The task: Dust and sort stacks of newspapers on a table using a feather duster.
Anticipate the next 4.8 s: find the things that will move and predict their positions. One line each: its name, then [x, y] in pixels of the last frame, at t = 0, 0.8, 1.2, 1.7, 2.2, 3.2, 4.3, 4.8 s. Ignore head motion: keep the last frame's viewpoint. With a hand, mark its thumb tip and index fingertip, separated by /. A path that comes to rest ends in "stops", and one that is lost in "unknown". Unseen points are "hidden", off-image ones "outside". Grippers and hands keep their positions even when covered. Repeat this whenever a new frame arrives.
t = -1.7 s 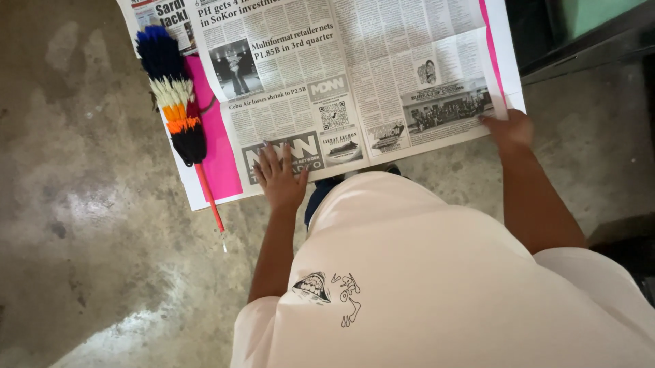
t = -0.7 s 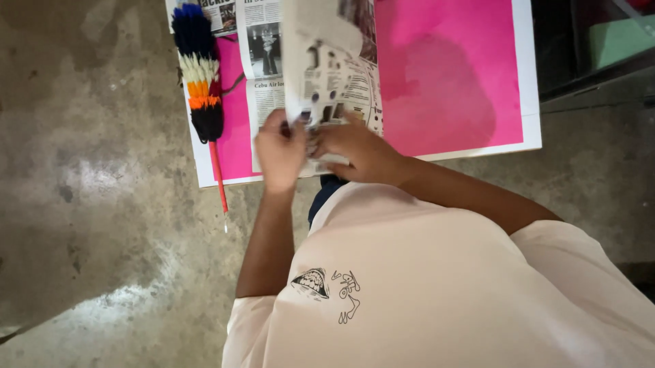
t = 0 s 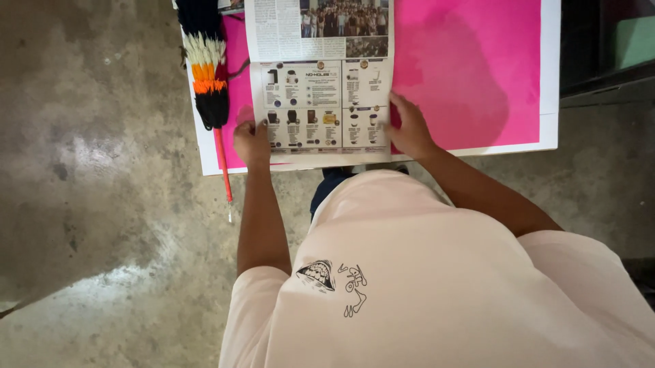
multicolored feather duster: [208, 77] [208, 77] [208, 78] [398, 113] [295, 95] [240, 48] [214, 79] [214, 79]
newspaper with Brunei headline: [321, 77] [380, 65] [368, 63] [365, 61] [365, 61] [365, 61] [407, 51] [397, 66]
left hand: [265, 125]/[260, 130] [296, 124]/[280, 117] [229, 157]/[215, 163] [324, 179]/[324, 164] [277, 187]/[273, 171] [253, 148]/[246, 135] [366, 123]/[375, 93] [374, 105]/[375, 97]
right hand: [381, 124]/[390, 94] [449, 86]/[453, 84] [434, 83]/[439, 70] [428, 136]/[425, 119] [423, 137]/[419, 117] [419, 152]/[417, 128] [491, 24]/[500, 4] [493, 86]/[492, 88]

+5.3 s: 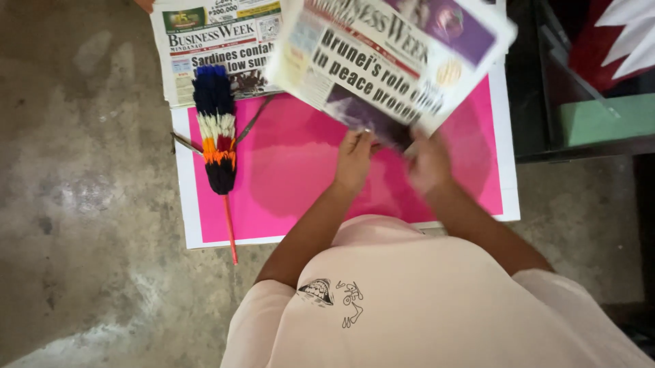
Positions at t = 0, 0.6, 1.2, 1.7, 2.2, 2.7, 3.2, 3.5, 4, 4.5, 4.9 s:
multicolored feather duster: [218, 146] [218, 146] [225, 143] [204, 179] [187, 168] [203, 140] [321, 116] [357, 119] [337, 193] [325, 217] [441, 143]
newspaper with Brunei headline: [389, 56] [428, 29] [421, 31] stops
newspaper with sardines headline: [225, 46] [225, 46] [225, 46] [244, 58] [247, 66] [336, 142] [358, 162] [355, 166] [359, 161] stops
left hand: [364, 135]/[362, 122] [259, 195]/[257, 182] [237, 205]/[207, 206] [227, 247]/[218, 244] [219, 235]/[215, 232] [224, 212]/[220, 209] [322, 201]/[321, 189] [347, 207]/[351, 195] [321, 235]/[317, 217] [321, 236]/[318, 217] [318, 226]/[315, 209]
right hand: [419, 127]/[420, 123] [489, 27]/[499, 14] [319, 71]/[306, 52] [290, 92]/[290, 64] [306, 97]/[306, 93] [379, 175]/[378, 167] [351, 224]/[345, 205] [368, 210]/[364, 203] [414, 254]/[396, 234] [413, 260]/[403, 245] [472, 232]/[469, 208]

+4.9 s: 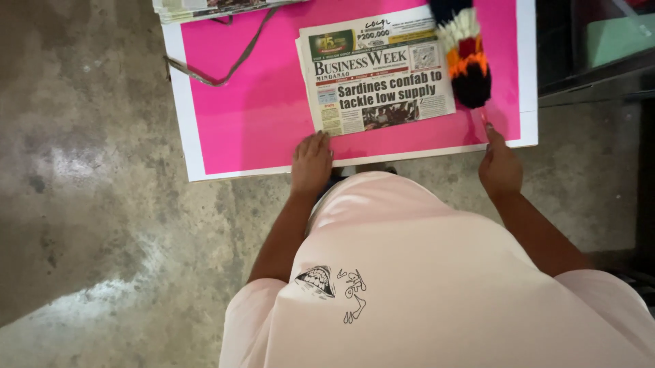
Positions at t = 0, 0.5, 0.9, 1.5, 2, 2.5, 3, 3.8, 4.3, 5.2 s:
multicolored feather duster: [466, 53] [542, 36] [564, 41] [385, 99] [393, 56] [383, 58] [236, 34] [233, 81] stops
newspaper with sardines headline: [377, 72] [380, 60] [398, 55] [393, 76] [393, 76] [393, 76] [393, 76] [396, 79] [396, 26] [435, 68]
left hand: [331, 150]/[328, 131] [327, 95]/[333, 89] [312, 23]/[314, 9] [352, 132]/[336, 106] [366, 134]/[361, 122] [357, 154]/[351, 126] [283, 93]/[257, 85] [346, 110]/[330, 102] [398, 10]/outside [366, 103]/[351, 91]
right hand: [489, 151]/[488, 127] [516, 144]/[526, 120] [512, 156]/[526, 129] [446, 167]/[432, 147] [444, 145]/[432, 127] [439, 142]/[424, 119] [377, 138]/[373, 111] [402, 139]/[397, 119] [488, 61]/[485, 59] [495, 98]/[506, 89]

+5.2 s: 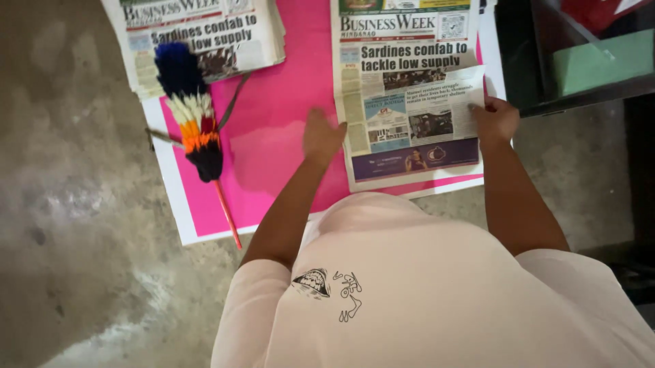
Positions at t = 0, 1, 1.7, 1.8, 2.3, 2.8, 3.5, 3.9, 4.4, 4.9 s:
multicolored feather duster: [196, 131] [196, 131] [196, 131] [196, 131] [196, 131] [196, 131] [196, 131] [196, 131] [196, 131] [219, 117]
newspaper with sardines headline: [409, 87] [417, 83] [416, 84] [419, 85] [355, 102] [332, 110] [366, 90] stops
left hand: [344, 127]/[330, 117] [382, 125]/[374, 91] [383, 125]/[375, 88] [382, 125]/[374, 88] [281, 114]/[278, 105] [215, 119]/[202, 111] [349, 56]/[332, 31] [347, 45]/[325, 23] [252, 117]/[219, 98] [247, 204]/[239, 201]
right hand: [472, 111]/[482, 101] [488, 100]/[493, 85] [491, 95]/[497, 96] [491, 91]/[495, 88] [321, 151]/[306, 144] [353, 155]/[347, 125] [369, 188]/[363, 164] [373, 191]/[367, 169] [371, 185]/[364, 167] [373, 171]/[364, 153]

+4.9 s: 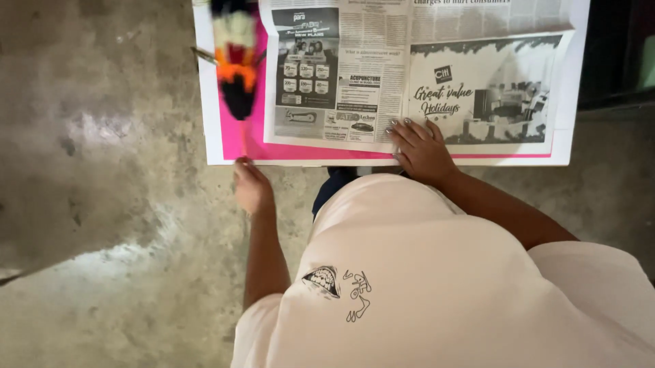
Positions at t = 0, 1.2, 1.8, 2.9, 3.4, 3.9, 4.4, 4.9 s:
multicolored feather duster: [236, 63] [266, 110] [341, 28] [530, 43] [441, 9] [492, 48] [584, 104] [285, 40]
left hand: [255, 164]/[247, 159] [269, 201]/[260, 185] [300, 137]/[300, 110] [403, 124]/[407, 115] [410, 159]/[426, 134] [406, 164]/[423, 139] [405, 161]/[418, 133] [327, 106]/[329, 101]
right hand: [394, 153]/[389, 132] [395, 155]/[391, 133] [399, 158]/[395, 136] [409, 117]/[401, 111] [466, 120]/[464, 87] [491, 165]/[498, 138] [539, 213]/[550, 187] [433, 136]/[425, 113]

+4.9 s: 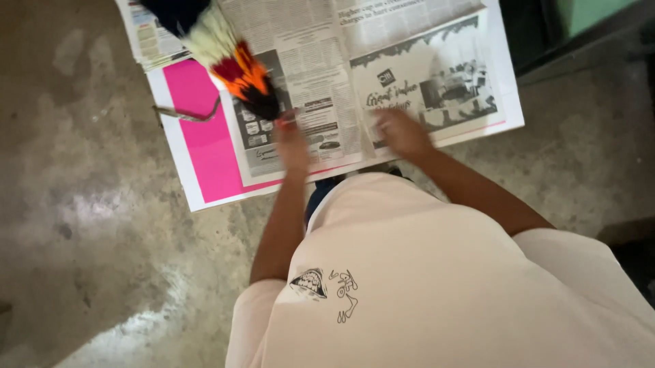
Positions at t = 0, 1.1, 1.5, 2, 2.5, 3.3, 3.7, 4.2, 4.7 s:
multicolored feather duster: [235, 70] [185, 115] [185, 115] [185, 115] [185, 115] [185, 115] [178, 100] [297, 119] [296, 129]
left hand: [291, 124]/[291, 119] [328, 152]/[324, 127] [334, 151]/[329, 124] [341, 126]/[330, 109] [263, 121]/[259, 121] [214, 155]/[187, 161] [217, 177]/[210, 176] [293, 202]/[291, 190] [287, 208]/[284, 196]
right hand: [392, 129]/[380, 110] [511, 105]/[519, 100] [518, 97]/[518, 89] [450, 62]/[452, 51] [364, 123]/[356, 103] [365, 142]/[360, 112] [367, 138]/[357, 112] [361, 136]/[347, 113] [364, 138]/[349, 116]

